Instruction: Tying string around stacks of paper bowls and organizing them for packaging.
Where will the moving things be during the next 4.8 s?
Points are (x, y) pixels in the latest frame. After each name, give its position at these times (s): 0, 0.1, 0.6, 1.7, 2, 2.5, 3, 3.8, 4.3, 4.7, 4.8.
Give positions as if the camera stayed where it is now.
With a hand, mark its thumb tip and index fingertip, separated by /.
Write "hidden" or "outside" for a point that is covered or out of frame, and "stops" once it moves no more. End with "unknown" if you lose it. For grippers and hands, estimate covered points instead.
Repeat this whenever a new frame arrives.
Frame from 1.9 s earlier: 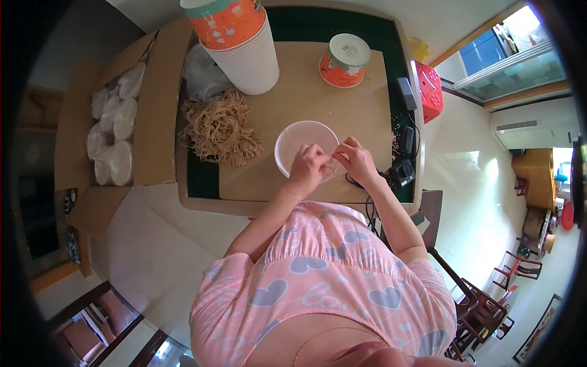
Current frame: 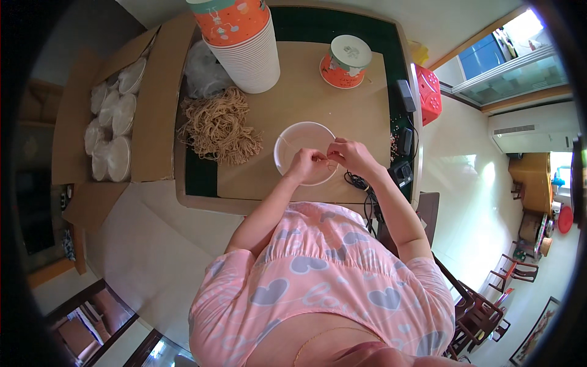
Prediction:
left hand: (326, 163)/(324, 160) (326, 163)/(323, 160) (322, 163)/(323, 153) (332, 164)/(330, 162) (332, 163)/(330, 161) (330, 166)/(328, 163) (326, 166)/(329, 164) (324, 156)/(326, 158) stops

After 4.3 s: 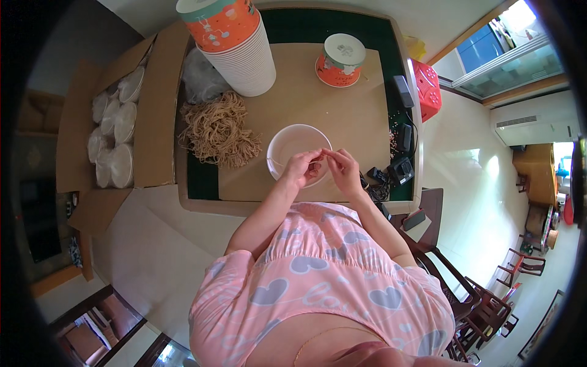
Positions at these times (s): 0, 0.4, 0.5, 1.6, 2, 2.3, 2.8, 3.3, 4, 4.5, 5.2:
piece of tan twine: (323, 151) (324, 152) (324, 152) (323, 155) (321, 156) (321, 156) (313, 160) stops
left hand: (317, 150)/(321, 153) (319, 153)/(321, 156) (320, 152)/(322, 156) (318, 155)/(319, 155) (319, 158)/(319, 155) (316, 159)/(316, 157) (308, 160)/(309, 159) stops
right hand: (328, 158)/(326, 153) (328, 156)/(326, 151) (328, 157)/(326, 152) (327, 160)/(328, 156) (325, 161)/(326, 157) (324, 162)/(325, 156) (317, 165)/(317, 157) stops

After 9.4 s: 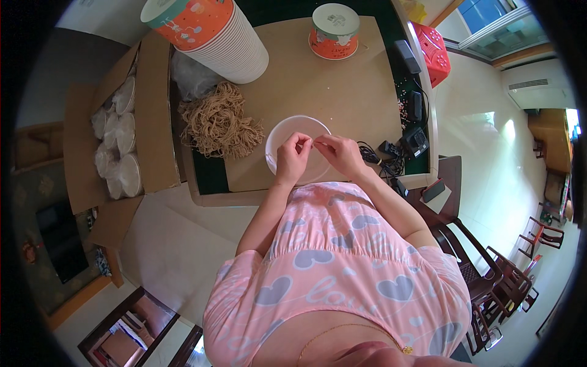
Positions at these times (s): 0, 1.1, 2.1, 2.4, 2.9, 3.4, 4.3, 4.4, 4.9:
orange and teal paper bowl: (299, 148) (299, 147) (301, 148) (300, 151) (317, 165) (323, 160) (329, 23) (331, 24) (333, 29)
piece of tan twine: (313, 140) (312, 141) (324, 149) (325, 149) (287, 141) hidden hidden hidden hidden
left hand: (309, 140)/(308, 141) (306, 141)/(303, 139) (315, 155)/(314, 157) (314, 156)/(313, 153) (284, 141)/(287, 148) (291, 142)/(296, 145) (353, 47)/(345, 18) (354, 51)/(347, 22) (317, 66)/(316, 55)
right hand: (319, 147)/(318, 142) (320, 144)/(320, 140) (332, 148)/(332, 144) (333, 141)/(333, 133) (340, 128)/(339, 133) (342, 135)/(337, 136) (340, 10)/(335, 7) (340, 12)/(335, 8) (355, 91)/(349, 83)

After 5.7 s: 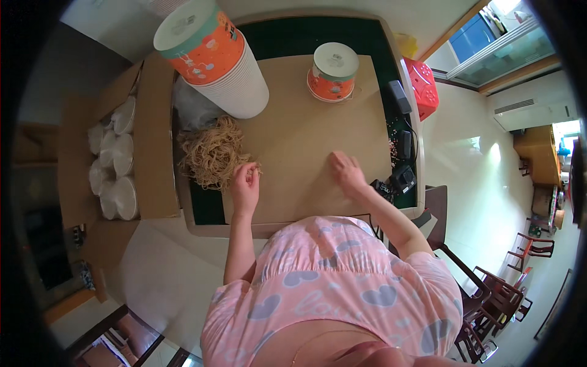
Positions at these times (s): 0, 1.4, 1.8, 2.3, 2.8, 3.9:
orange and teal paper bowl: (200, 42) (183, 23) (322, 159) stops
piece of tan twine: hidden hidden hidden hidden (171, 246) (341, 196)
left hand: (255, 172)/(253, 166) (91, 62)/(120, 36) (224, 170)/(223, 171) (237, 155)/(234, 155) (141, 256)/(134, 255) (334, 195)/(335, 187)
right hand: (334, 175)/(334, 157) (274, 5)/outside (354, 151)/(353, 140) (360, 157)/(361, 147) (335, 172)/(329, 158) (346, 197)/(347, 197)

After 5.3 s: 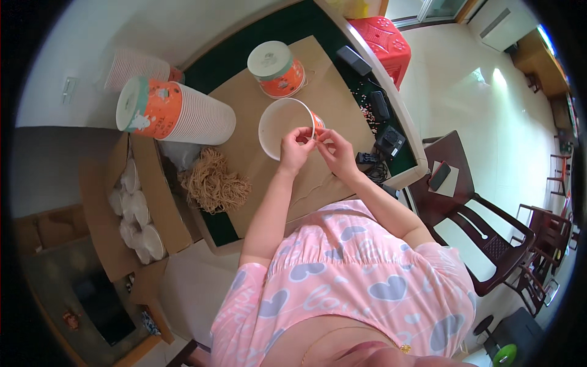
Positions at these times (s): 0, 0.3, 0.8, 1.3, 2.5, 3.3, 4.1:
orange and teal paper bowl: (289, 128) (291, 126) (287, 135) (286, 136) (284, 133) (281, 134) (279, 136)
left hand: (314, 138)/(313, 130) (315, 135)/(315, 127) (308, 146)/(308, 133) (309, 147)/(309, 133) (305, 147)/(306, 132) (305, 146)/(304, 143) (298, 145)/(297, 137)
right hand: (318, 143)/(320, 141) (320, 140)/(323, 139) (316, 137)/(318, 134) (315, 138)/(318, 135) (311, 141)/(311, 143) (312, 146)/(313, 143) (306, 141)/(308, 139)

